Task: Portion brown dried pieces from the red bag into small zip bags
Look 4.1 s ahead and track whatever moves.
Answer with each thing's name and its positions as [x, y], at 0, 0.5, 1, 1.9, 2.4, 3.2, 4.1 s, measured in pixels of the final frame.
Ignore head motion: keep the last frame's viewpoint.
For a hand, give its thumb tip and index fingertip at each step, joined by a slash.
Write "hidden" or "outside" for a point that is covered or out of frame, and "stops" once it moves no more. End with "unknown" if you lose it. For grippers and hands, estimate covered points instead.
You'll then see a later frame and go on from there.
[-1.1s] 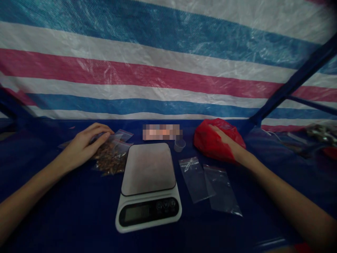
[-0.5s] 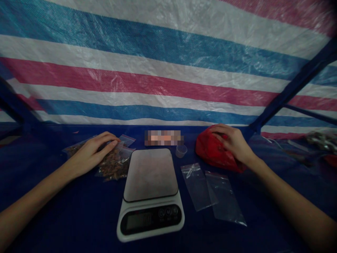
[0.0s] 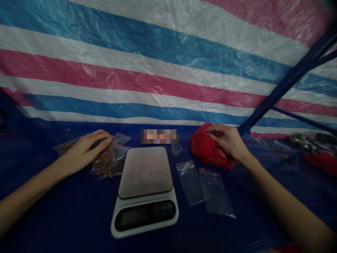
pinch of brown dried pieces: hidden [215, 126] [181, 136] [175, 142] [176, 144] [176, 149] [176, 149]
right hand: [208, 133]/[205, 133] [215, 126]/[215, 126] [182, 138]/[181, 138] [178, 147]/[171, 149] [179, 147]/[172, 147] [218, 150]/[210, 146] [222, 129]/[217, 129]

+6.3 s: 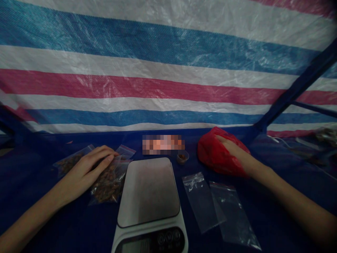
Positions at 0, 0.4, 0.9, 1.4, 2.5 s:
left hand: [114, 157]/[120, 157] [106, 150]/[114, 145] [95, 145]/[99, 139] [93, 145]/[96, 139] [90, 146]/[86, 135]

